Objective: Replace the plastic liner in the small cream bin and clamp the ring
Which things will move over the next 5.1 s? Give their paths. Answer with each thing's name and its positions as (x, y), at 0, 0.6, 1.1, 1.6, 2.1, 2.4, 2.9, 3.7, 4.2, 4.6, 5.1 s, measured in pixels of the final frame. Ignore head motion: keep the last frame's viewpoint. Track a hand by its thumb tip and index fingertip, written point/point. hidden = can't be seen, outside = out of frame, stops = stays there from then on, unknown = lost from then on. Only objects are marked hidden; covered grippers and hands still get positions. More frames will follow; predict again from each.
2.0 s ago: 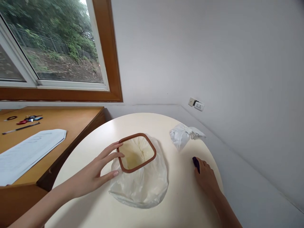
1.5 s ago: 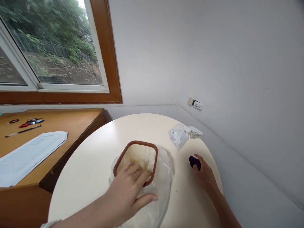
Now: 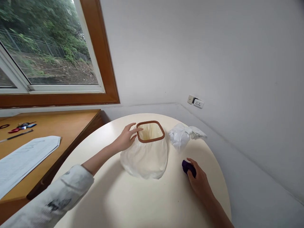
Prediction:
small cream bin: (150, 143) (151, 140) (151, 140) (151, 140) (151, 140) (151, 140) (151, 140) (176, 178) (195, 164) (204, 164) (189, 137)
brown clamp ring: (151, 131) (152, 129) (152, 129) (152, 129) (152, 129) (152, 129) (152, 129) (179, 167) (200, 153) (213, 153) (195, 129)
translucent plastic liner: (145, 157) (149, 154) (149, 154) (149, 154) (149, 154) (149, 154) (149, 154) (168, 201) (186, 184) (190, 174) (178, 149)
dark purple cloth: (189, 168) (188, 168) (189, 168) (188, 168) (188, 169) (188, 169) (189, 171) (208, 168) (230, 188) (232, 185) (207, 149)
left hand: (137, 135)/(143, 130) (137, 134)/(133, 121) (137, 132)/(133, 119) (161, 153)/(153, 122) (153, 181)/(146, 145) (171, 207)/(160, 154) (191, 220)/(182, 159) (178, 191)/(176, 191) (207, 174)/(204, 171) (222, 177)/(220, 167) (202, 144)/(202, 140)
right hand: (191, 170)/(188, 159) (191, 170)/(187, 160) (190, 170)/(187, 160) (191, 170)/(187, 160) (190, 171)/(187, 160) (190, 171)/(186, 160) (190, 171)/(187, 160) (210, 166)/(211, 161) (231, 183)/(233, 178) (230, 180)/(233, 173) (200, 147)/(207, 144)

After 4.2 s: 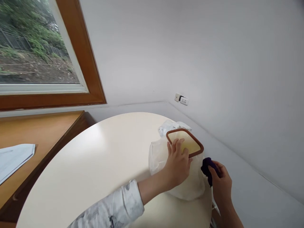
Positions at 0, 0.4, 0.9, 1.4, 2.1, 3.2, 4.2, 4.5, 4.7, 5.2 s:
small cream bin: (181, 153) (189, 152) (176, 132) (175, 130) (176, 137) stops
brown clamp ring: (185, 143) (195, 142) (181, 124) (178, 121) (179, 124) stops
translucent plastic liner: (173, 170) (178, 163) (166, 143) (167, 140) (170, 146) stops
dark purple cloth: (209, 170) (211, 168) (190, 139) (191, 141) (194, 168) (189, 172) stops
left hand: (191, 160)/(189, 158) (203, 161)/(201, 153) (187, 136)/(187, 133) (182, 131)/(181, 129) (157, 167)/(160, 155) (113, 199)/(116, 176) (113, 198)/(116, 175) (113, 198)/(116, 175) (112, 198)/(117, 176) (108, 183)/(113, 172)
right hand: (210, 165)/(212, 162) (209, 163)/(212, 158) (186, 139)/(192, 136) (193, 139)/(194, 136) (196, 161)/(195, 154) (141, 186)/(136, 169) (139, 185)/(135, 170) unknown

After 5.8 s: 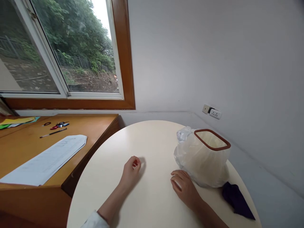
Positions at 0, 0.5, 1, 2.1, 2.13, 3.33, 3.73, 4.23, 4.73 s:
small cream bin: (207, 153) (207, 153) (205, 152) (148, 159) (147, 159) (141, 169) (140, 169) (142, 172) (149, 164)
brown clamp ring: (212, 139) (212, 139) (210, 139) (152, 146) (152, 146) (136, 157) (136, 156) (138, 160) (199, 160)
translucent plastic liner: (202, 162) (202, 162) (197, 163) (139, 181) (138, 180) (141, 196) (143, 196) (148, 192) (152, 182)
right hand: (176, 181)/(172, 184) (195, 162)/(193, 155) (206, 147)/(204, 146) (155, 158)/(152, 156) (154, 158)/(151, 156) (149, 164)/(146, 166) (152, 160)/(147, 159) (164, 154)/(160, 153) (193, 163)/(193, 162)

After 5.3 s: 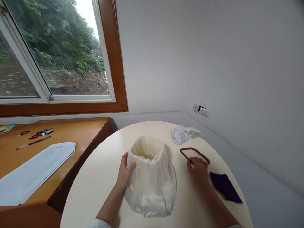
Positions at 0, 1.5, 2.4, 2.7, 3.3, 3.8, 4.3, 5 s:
small cream bin: (148, 160) (150, 169) (150, 169) (150, 169) (150, 169) (149, 168) (149, 158) (142, 148)
brown clamp ring: (195, 156) (204, 175) stops
translucent plastic liner: (151, 181) (150, 181) (154, 152) (155, 175) (157, 176) (193, 166) (238, 155) (224, 169)
left hand: (135, 161)/(130, 152) (127, 165)/(124, 166) (103, 140)/(98, 143) (98, 171)/(88, 175) outside (148, 173)/(153, 164) (163, 175)/(154, 166) (153, 177)/(149, 149)
right hand: (189, 161)/(189, 161) (169, 162)/(171, 166) (194, 138)/(192, 135) (198, 165)/(196, 170) (166, 202)/(157, 193) (209, 156)/(215, 162) (256, 149)/(260, 147) (233, 155)/(225, 145)

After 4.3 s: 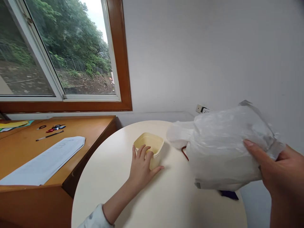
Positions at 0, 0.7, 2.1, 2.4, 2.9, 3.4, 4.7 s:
small cream bin: (149, 150) (144, 142) stops
translucent plastic liner: (228, 149) (212, 159) (157, 196) (144, 197) (115, 186) (112, 172) (105, 170)
left hand: (161, 166)/(153, 157) (152, 166)/(149, 142) (122, 175)/(123, 178) (125, 178)/(123, 166) (112, 164)/(110, 153) (110, 152)/(108, 144) (123, 143)/(123, 137)
right hand: (242, 143)/(248, 142) (220, 146)/(216, 140) (180, 167)/(177, 155) (166, 185)/(159, 175) (149, 185)/(142, 177) (158, 180)/(150, 177) (160, 179)/(152, 177)

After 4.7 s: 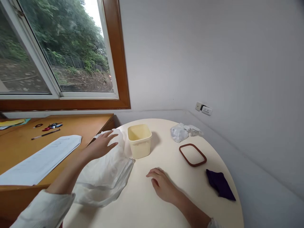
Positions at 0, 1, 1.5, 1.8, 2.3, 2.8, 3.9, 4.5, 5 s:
knotted white plastic bag: (182, 132) (182, 132) (182, 132) (177, 130) (176, 128) (166, 158) (153, 195) (151, 190) (150, 186)
left hand: (117, 143)/(118, 136) (142, 164)/(144, 162) (145, 165)/(145, 168) (144, 165)/(145, 169) (145, 164)/(145, 169) (151, 164)/(151, 167) (155, 156)/(154, 156) (153, 157)/(151, 160) (149, 155)/(147, 159)
right hand: (156, 179)/(147, 177) (167, 154)/(161, 151) (187, 128)/(189, 124) (185, 129)/(188, 127) (186, 118)/(186, 119) (180, 132)/(180, 136) (159, 162)/(158, 160) (161, 163)/(158, 165) (158, 166)/(158, 159)

